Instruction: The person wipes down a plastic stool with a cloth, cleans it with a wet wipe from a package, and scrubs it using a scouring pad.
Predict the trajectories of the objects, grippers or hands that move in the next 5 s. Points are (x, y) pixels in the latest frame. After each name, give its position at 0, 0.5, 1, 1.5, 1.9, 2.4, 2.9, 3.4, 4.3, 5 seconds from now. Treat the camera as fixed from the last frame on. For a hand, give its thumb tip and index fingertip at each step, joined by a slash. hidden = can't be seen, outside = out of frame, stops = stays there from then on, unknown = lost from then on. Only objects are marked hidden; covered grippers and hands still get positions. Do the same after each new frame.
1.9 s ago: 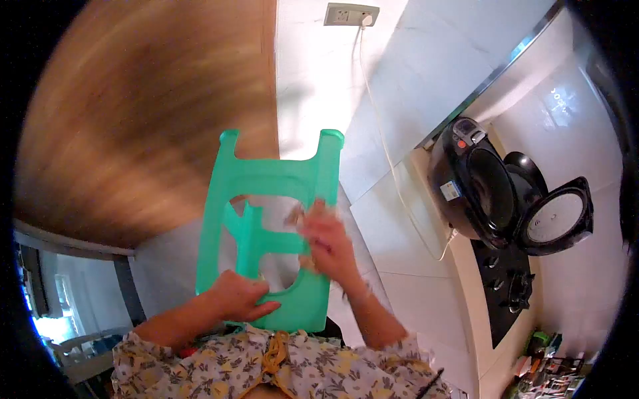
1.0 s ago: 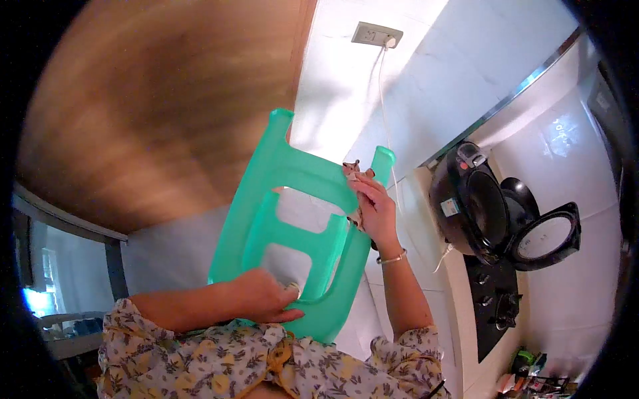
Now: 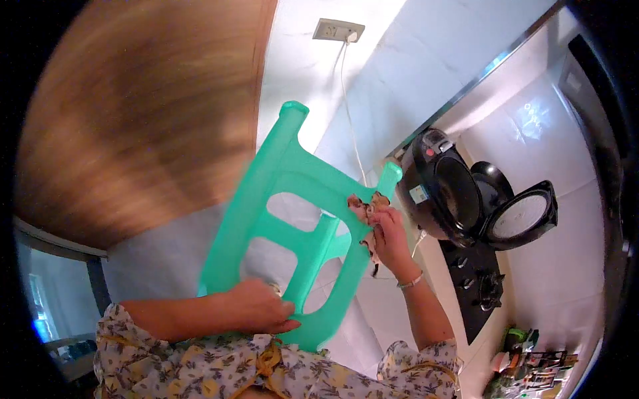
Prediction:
green plastic stool: (298, 231) (317, 219) (305, 233) (284, 223) (263, 227) (236, 219) (262, 216) (277, 221) (297, 209) (294, 231)
beige and brown patterned cloth: (369, 214) (298, 200) (311, 119) (214, 240) (242, 164) (322, 158) (298, 183) (319, 214) hidden (296, 283)
left hand: (294, 325)/(271, 311) (309, 334)/(286, 319) (302, 338)/(282, 322) (283, 325)/(263, 313) (282, 320)/(261, 306) (239, 281)/(223, 275) (227, 234)/(217, 244) (250, 236)/(245, 246) (307, 270)/(303, 225) (268, 292)/(272, 257)
right hand: (372, 224)/(370, 218) (265, 220)/(254, 216) (311, 105)/(302, 102) (210, 260)/(205, 258) (238, 155)/(231, 149) (316, 128)/(310, 124) (295, 205)/(290, 191) (315, 245)/(315, 226) (281, 265)/(288, 261) (303, 295)/(312, 292)

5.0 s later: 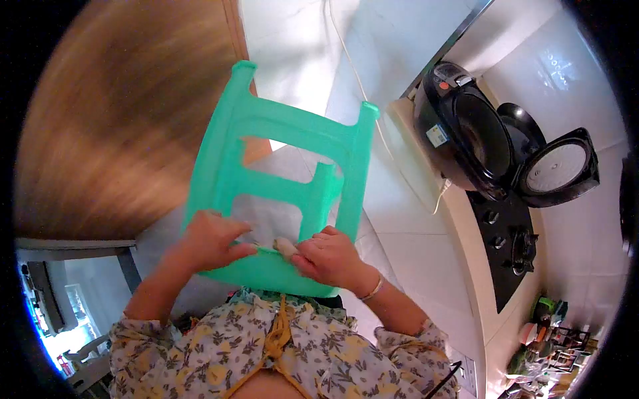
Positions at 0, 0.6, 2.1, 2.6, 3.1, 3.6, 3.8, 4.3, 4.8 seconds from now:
green plastic stool: (280, 188) (274, 183) (261, 180) (255, 181) (253, 187) (263, 185) (266, 179) (262, 184) (275, 188)
beige and brown patterned cloth: (287, 247) (353, 165) (205, 115) (299, 144) (321, 126) (278, 130) (318, 95) (346, 204) (319, 248)
left hand: (255, 260)/(258, 220) (287, 287)/(263, 275) (273, 305)/(250, 290) (260, 293)/(241, 282) (243, 265)/(225, 261) (212, 237)/(199, 243) (211, 241)/(198, 247) (204, 227)/(192, 238) (242, 200)/(230, 210)
right hand: (295, 262)/(305, 257) (369, 165)/(371, 165) (214, 111)/(206, 105) (310, 145)/(304, 134) (335, 137)/(331, 135) (299, 136)/(295, 126) (330, 100)/(328, 93) (351, 194)/(347, 195) (339, 236)/(334, 235)

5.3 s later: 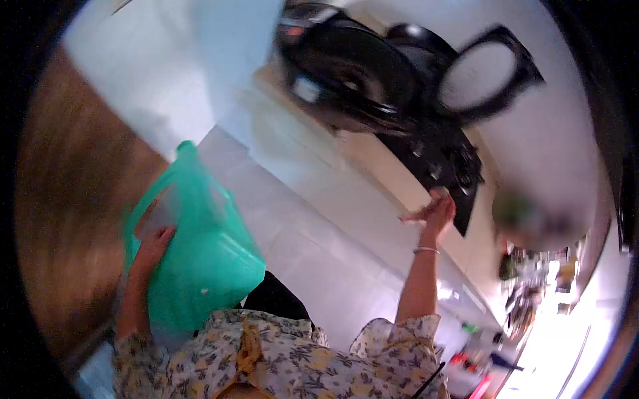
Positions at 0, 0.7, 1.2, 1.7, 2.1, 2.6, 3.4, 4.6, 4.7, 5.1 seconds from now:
green plastic stool: (195, 249) (216, 235) (205, 231) stops
wet wipe package with black lid: hidden hidden hidden (224, 391) (224, 391) (229, 394) outside (173, 392) outside outside
left hand: (172, 227)/(173, 232) (211, 212)/(211, 219) (198, 200)/(192, 196) (218, 356)/(213, 361) outside (234, 394)/outside outside outside outside outside
right hand: (443, 199)/(443, 195) (385, 186)/(397, 175) (371, 182)/(378, 172) (305, 229)/(302, 219) (292, 259)/(288, 251) (247, 317)/(244, 313) outside (186, 394)/(178, 389) outside/(170, 397) outside

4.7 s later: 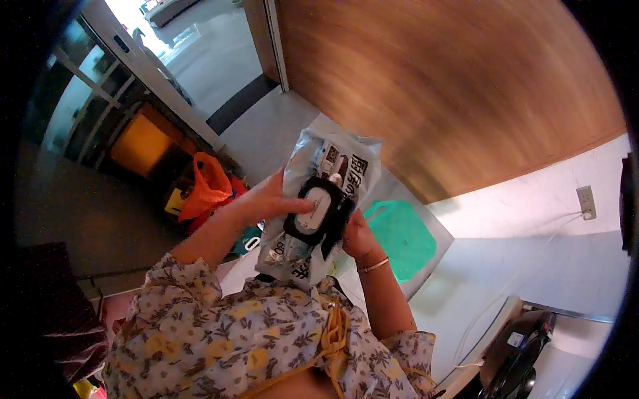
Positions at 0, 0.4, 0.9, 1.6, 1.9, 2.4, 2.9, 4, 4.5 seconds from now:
wet wipe package with black lid: (319, 204) (300, 184) (295, 196) (294, 201) (289, 195) (280, 200) (262, 202) (220, 212) (270, 211)
white wet wipe: hidden hidden hidden hidden hidden (313, 217) (394, 202) (334, 243) (402, 257)
left hand: (305, 200)/(303, 163) (297, 185)/(286, 164) (303, 202)/(283, 183) (301, 200)/(286, 183) (300, 201)/(283, 181) (292, 199)/(276, 181) (245, 178)/(255, 179) (202, 209)/(199, 203) (384, 253)/(382, 247)
right hand: (330, 217)/(328, 196) (314, 216)/(314, 207) (311, 212)/(311, 203) (308, 219)/(311, 214) (303, 219)/(306, 215) (349, 225)/(336, 226) (424, 204)/(422, 205) (357, 232)/(351, 228) (419, 251)/(414, 246)

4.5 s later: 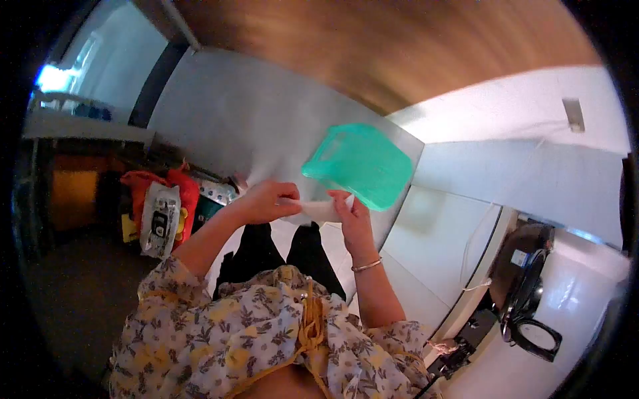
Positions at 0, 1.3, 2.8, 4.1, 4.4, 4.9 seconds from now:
green plastic stool: (361, 165) (357, 166) (387, 150) (396, 150) (397, 152) (391, 157)
white wet wipe: (321, 209) (398, 219) (439, 190) (479, 202) (510, 190) (519, 190)
left hand: (297, 211)/(294, 204) (389, 170)/(392, 160) (420, 193)/(410, 188) (407, 229)/(398, 227) (400, 239)/(392, 236) (399, 234)/(386, 222)
right hand: (341, 197)/(337, 190) (397, 221)/(396, 219) (449, 188)/(457, 181) (485, 201)/(492, 198) (519, 189)/(529, 185) (528, 199)/(532, 193)

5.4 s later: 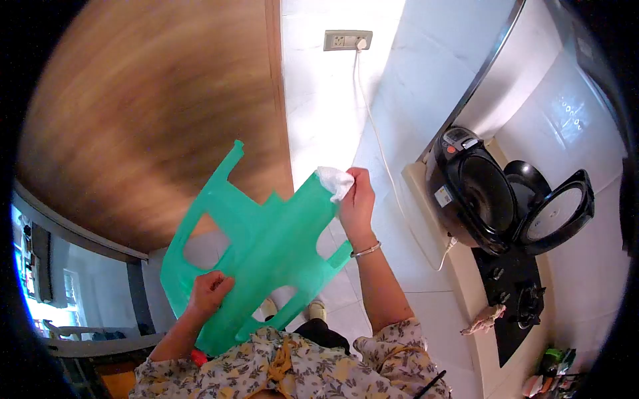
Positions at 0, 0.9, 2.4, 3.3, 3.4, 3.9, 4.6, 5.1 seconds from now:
green plastic stool: (255, 251) (247, 250) (243, 261) (249, 249) (253, 241) (245, 244) (237, 245) (256, 258)
white wet wipe: (334, 183) (286, 195) (283, 195) (284, 203) (247, 245) (314, 233) (303, 231) (272, 215)
left hand: (230, 281)/(219, 291) (220, 277)/(215, 288) (218, 286)/(216, 298) (221, 266)/(222, 277) (220, 260)/(223, 271) (194, 273)/(209, 277) (174, 271)/(190, 275) (227, 264)/(203, 234)
right hand: (349, 180)/(347, 175) (292, 213)/(293, 210) (298, 195)/(296, 183) (283, 231)/(284, 214) (260, 263)/(254, 248) (323, 235)/(323, 226) (302, 232)/(302, 221) (252, 244)/(263, 234)

